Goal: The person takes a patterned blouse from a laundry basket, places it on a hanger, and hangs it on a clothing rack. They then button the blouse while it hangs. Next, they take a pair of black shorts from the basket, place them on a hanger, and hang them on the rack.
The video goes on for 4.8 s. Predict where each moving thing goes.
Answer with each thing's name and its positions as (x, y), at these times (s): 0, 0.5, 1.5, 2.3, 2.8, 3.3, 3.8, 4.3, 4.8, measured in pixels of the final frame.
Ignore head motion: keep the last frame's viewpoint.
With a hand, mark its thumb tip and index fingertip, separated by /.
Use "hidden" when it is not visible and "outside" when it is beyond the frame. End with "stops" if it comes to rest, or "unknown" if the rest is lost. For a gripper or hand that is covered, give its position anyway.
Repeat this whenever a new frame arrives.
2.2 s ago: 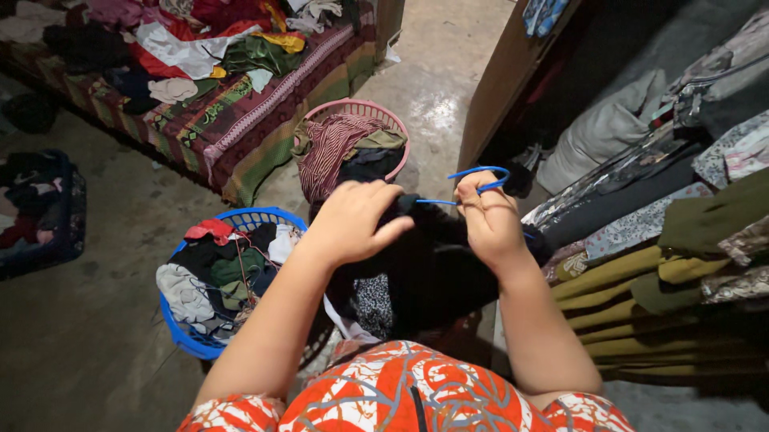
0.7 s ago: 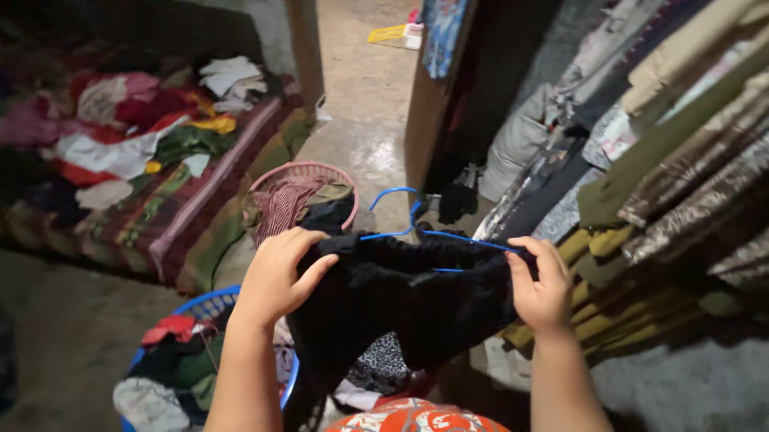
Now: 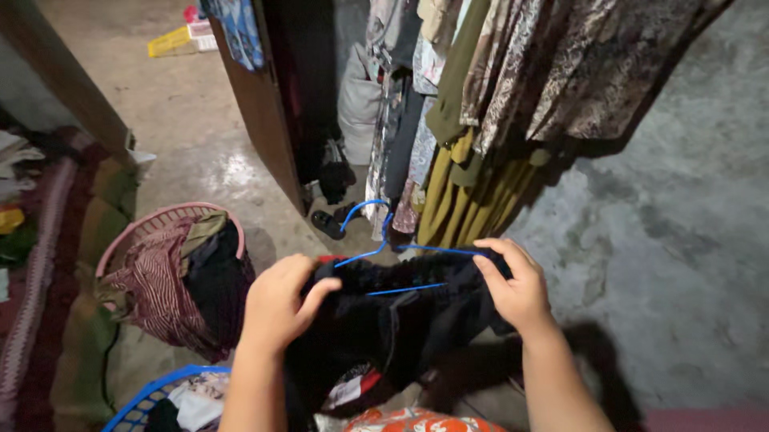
black shorts: (390, 330) (388, 318) (310, 345) (312, 345) (310, 355) (320, 347) (356, 336) (401, 300) (509, 265)
blue wire hanger: (387, 248) (422, 254) (425, 275) (372, 254) (361, 278) (352, 264) (359, 255) (392, 221) (531, 171)
left hand: (331, 279)/(312, 268) (328, 281)/(324, 272) (264, 287)/(251, 284) (272, 296)/(261, 296) (238, 309)/(219, 308) (238, 319)/(228, 316) (338, 300)/(319, 282) (390, 225)/(377, 233) (465, 191)/(447, 172)
right hand: (477, 252)/(481, 238) (429, 255)/(426, 259) (446, 229)/(439, 235) (405, 239)/(399, 243) (372, 275)/(372, 280) (355, 261)/(358, 266) (354, 265)/(358, 264) (475, 239)/(462, 220) (610, 184)/(622, 179)

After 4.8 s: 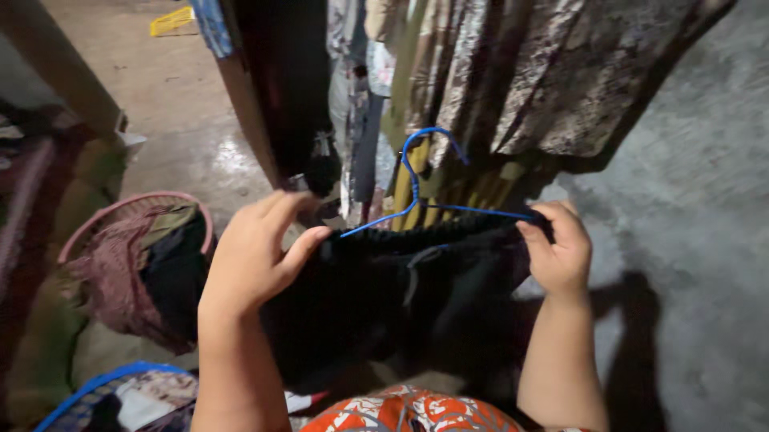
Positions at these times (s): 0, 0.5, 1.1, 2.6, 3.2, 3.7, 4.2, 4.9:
black shorts: (402, 300) (436, 268) (444, 240) hidden outside (323, 208) stops
blue wire hanger: (416, 204) (468, 149) (492, 119) hidden hidden hidden hidden hidden
left hand: (322, 228)/(305, 206) (380, 190)/(359, 187) (398, 159)/(381, 159) unknown
right hand: (516, 217)/(528, 212) (561, 184)/(574, 170) (568, 159)/(593, 130) unknown

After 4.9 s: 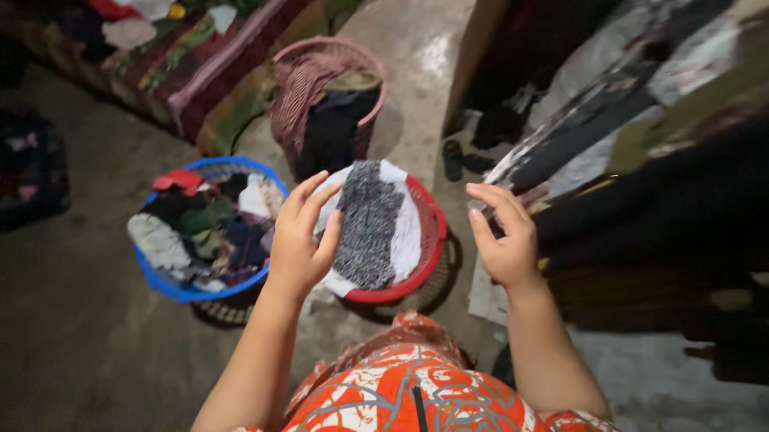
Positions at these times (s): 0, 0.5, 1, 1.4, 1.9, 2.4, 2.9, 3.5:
black-and-white patterned garment: (367, 226) (367, 226) (367, 226) (367, 226) (355, 235) (327, 203) (345, 62) (317, 181)
left hand: (336, 214)/(336, 186) (235, 216)/(233, 195) (276, 177)/(276, 161) (297, 171)/(300, 161) (306, 197)/(309, 189) (318, 211)/(312, 197) (301, 145)/(309, 143) (254, 127)/(256, 109)
right hand: (474, 211)/(474, 190) (374, 206)/(368, 195) (373, 178)/(370, 173) (349, 199)/(348, 194) (343, 193)/(344, 193) (309, 143)/(300, 144) (363, 54)/(371, 12) (383, 141)/(378, 130)

